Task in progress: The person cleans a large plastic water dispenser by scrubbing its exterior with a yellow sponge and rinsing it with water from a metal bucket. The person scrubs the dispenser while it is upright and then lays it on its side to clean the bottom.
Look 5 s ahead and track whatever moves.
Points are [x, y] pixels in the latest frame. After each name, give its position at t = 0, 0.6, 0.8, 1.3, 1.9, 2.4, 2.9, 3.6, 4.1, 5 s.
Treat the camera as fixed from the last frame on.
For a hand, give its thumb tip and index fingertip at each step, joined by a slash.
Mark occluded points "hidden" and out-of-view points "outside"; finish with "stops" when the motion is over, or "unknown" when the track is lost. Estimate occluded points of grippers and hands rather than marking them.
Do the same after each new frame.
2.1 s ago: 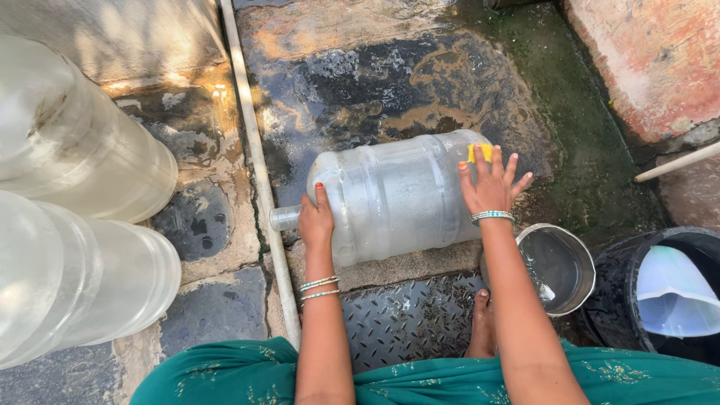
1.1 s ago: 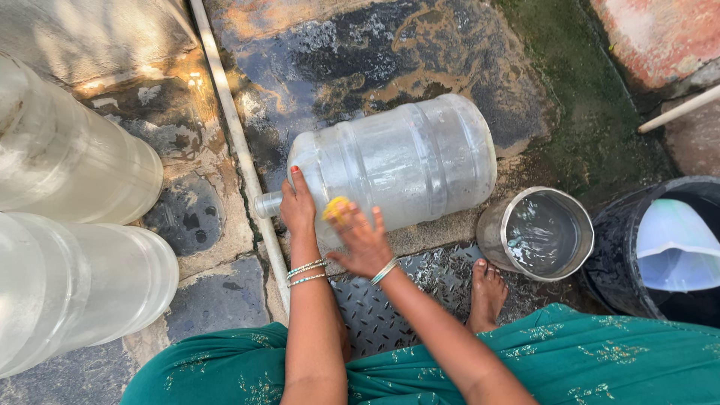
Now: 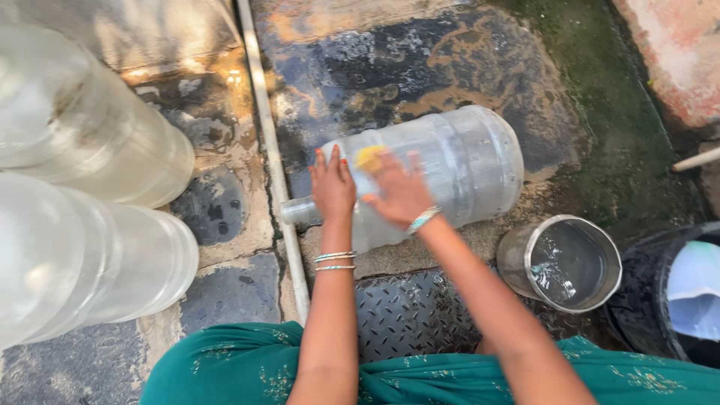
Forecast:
large clear plastic water jug: [419, 178] [418, 176] [413, 177] [417, 174] [417, 182] [399, 174] [606, 67] [582, 157] [480, 158] [485, 83]
yellow sponge: [370, 159] [368, 200] [503, 174] [425, 213] [468, 257] stops
left hand: [343, 163]/[335, 147] [346, 156]/[335, 141] [342, 155]/[333, 141] [341, 154]/[333, 139] [290, 200]/[299, 215] [266, 115]/[254, 108] outside outside [128, 185]/[146, 137] [126, 118]/[170, 87]
right hand: [368, 196]/[373, 163] [360, 247]/[369, 206] [457, 200]/[487, 178] [398, 253]/[418, 223] [554, 145]/[554, 140] [528, 181]/[489, 186] outside outside [701, 150]/[649, 146] outside

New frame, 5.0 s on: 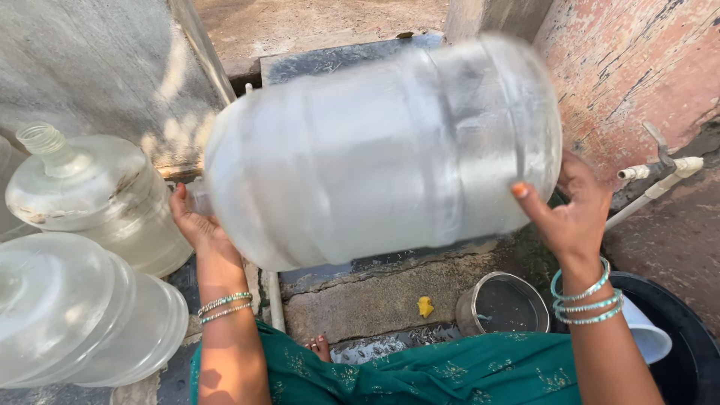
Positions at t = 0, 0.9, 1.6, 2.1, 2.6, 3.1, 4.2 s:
large clear plastic water jug: [380, 155] [391, 243] [398, 207] [419, 138] [418, 209] [454, 124] [450, 132]
left hand: [185, 179]/[210, 166] [256, 196]/[248, 232] [228, 163]/[244, 187] [231, 172]/[231, 168] [264, 182]/[271, 201] [253, 174]/[251, 168] [232, 172]/[240, 178]
right hand: [519, 187]/[538, 163] [485, 213]/[489, 237] [534, 188]/[514, 189] [581, 190]/[568, 161] [551, 195]/[529, 190] [652, 183]/[613, 150] [673, 204]/[619, 164]

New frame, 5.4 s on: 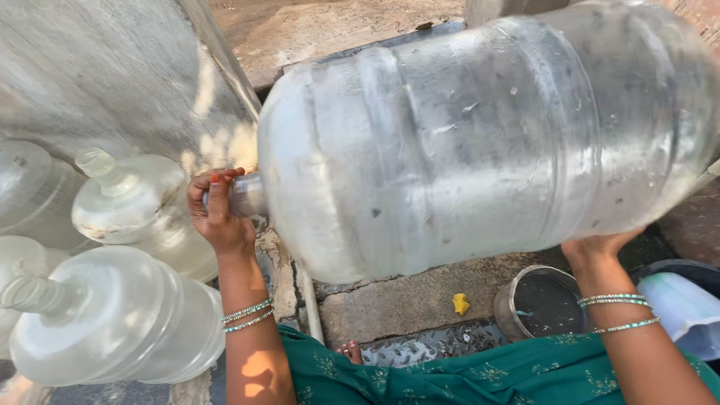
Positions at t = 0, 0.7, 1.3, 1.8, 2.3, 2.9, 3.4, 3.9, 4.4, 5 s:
large clear plastic water jug: [472, 144] [423, 205] [454, 179] [425, 188] [482, 138] [429, 169] [445, 164] [420, 205] [456, 152] [423, 200]
left hand: [221, 179]/[221, 181] [286, 198]/[287, 209] [283, 177]/[289, 188] [258, 187]/[259, 179] [267, 169]/[270, 173] [254, 186]/[257, 180] [262, 176]/[275, 188] [262, 185]/[265, 188] [236, 167]/[245, 175] [252, 194]/[253, 187]
right hand: [659, 175]/[617, 137] [535, 184]/[535, 179] [631, 175]/[592, 157] [565, 194]/[552, 185] [663, 190]/[623, 153] [579, 193]/[577, 166] [635, 186]/[608, 157] [547, 196]/[542, 191] [637, 194]/[598, 165] [565, 206]/[560, 184]

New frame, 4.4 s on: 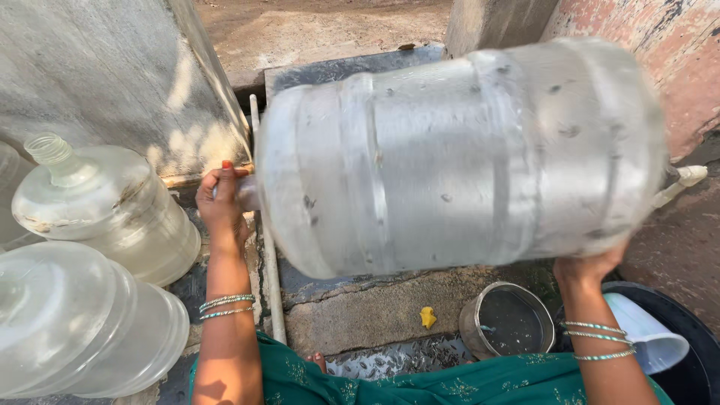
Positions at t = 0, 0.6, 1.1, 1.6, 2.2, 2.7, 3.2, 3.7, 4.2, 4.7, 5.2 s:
large clear plastic water jug: [452, 161] [417, 207] [463, 157] [406, 248] [457, 172] [423, 246] [482, 178] [412, 286] [471, 164] [409, 271] [427, 146]
left hand: [227, 165]/[235, 175] [242, 194]/[243, 187] [238, 176]/[245, 184] [259, 200]/[257, 212] [248, 180]/[261, 186] [273, 196]/[276, 218] [243, 170]/[245, 173] [272, 205]/[269, 239] [219, 174]/[225, 180] [257, 198]/[267, 231] [197, 190]/[205, 180]
right hand: [624, 209]/[586, 180] [555, 219]/[549, 197] [634, 213]/[603, 178] [510, 225]/[510, 239] [649, 236]/[619, 189] [534, 219]/[524, 222] [650, 236]/[623, 183] [519, 245]/[508, 255] [653, 212]/[616, 172] [513, 237]/[507, 252] [629, 232]/[605, 187]

